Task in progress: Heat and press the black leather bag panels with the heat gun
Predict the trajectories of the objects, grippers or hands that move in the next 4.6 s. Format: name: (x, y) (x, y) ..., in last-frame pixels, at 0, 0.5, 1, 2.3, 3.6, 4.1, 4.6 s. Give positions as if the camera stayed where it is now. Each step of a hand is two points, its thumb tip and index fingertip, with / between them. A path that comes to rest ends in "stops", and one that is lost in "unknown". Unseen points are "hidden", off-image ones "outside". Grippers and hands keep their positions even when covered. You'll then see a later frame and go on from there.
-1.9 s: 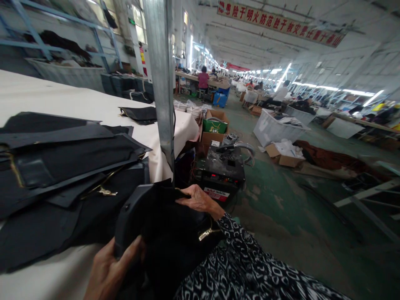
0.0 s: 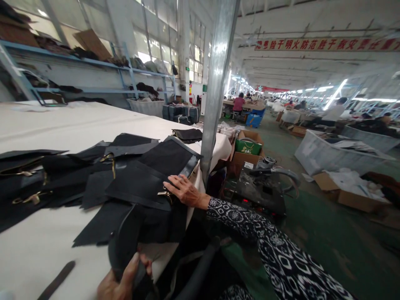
black heat gun with hose: (126, 247) (134, 229) (141, 212) (138, 231) hidden (156, 221) (171, 212)
black leather bag panel with zipper: (156, 173) (158, 173) (160, 173) (159, 186) (159, 187) (169, 183) (159, 181)

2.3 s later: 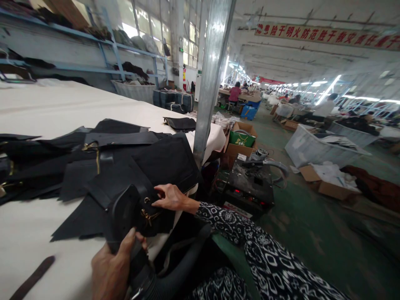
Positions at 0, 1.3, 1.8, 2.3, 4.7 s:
black heat gun with hose: (125, 223) hidden (145, 213) (161, 204) (138, 228)
black leather bag panel with zipper: (149, 177) (149, 177) (160, 174) (148, 171) (206, 212)
right hand: (152, 206)/(153, 199) (155, 194)/(153, 188) (192, 176)/(194, 175) (177, 188)/(180, 186) (186, 160)/(197, 167)

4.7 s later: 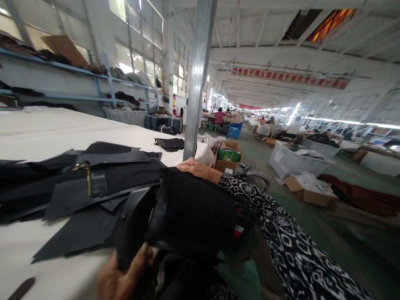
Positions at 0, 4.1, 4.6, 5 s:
black heat gun with hose: (132, 229) (63, 259) (86, 247) (102, 238)
black leather bag panel with zipper: (194, 212) (131, 208) (139, 210) (152, 210)
left hand: (151, 241)/(146, 254) (92, 257)/(94, 277) unknown
right hand: (176, 168)/(185, 174) (168, 197)/(178, 198) (139, 170)/(136, 164) (140, 161)/(144, 162)

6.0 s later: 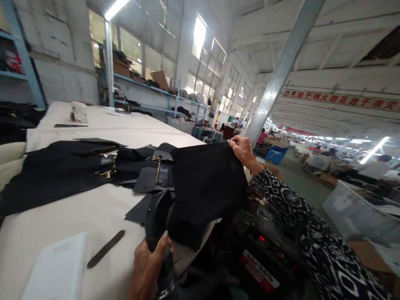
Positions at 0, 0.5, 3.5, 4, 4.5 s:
black heat gun with hose: (157, 223) (150, 224) hidden (173, 215) (164, 216)
black leather bag panel with zipper: (206, 187) (143, 104) hidden hidden hidden
black leather bag panel with gold clasp: (143, 212) (143, 212) (193, 184) (189, 205) (189, 206)
left hand: (170, 230)/(167, 245) (160, 226)/(162, 243) unknown
right hand: (227, 141)/(228, 145) (155, 101)/(154, 102) (200, 166)/(202, 166) (191, 194)/(191, 195) (198, 198)/(197, 193)

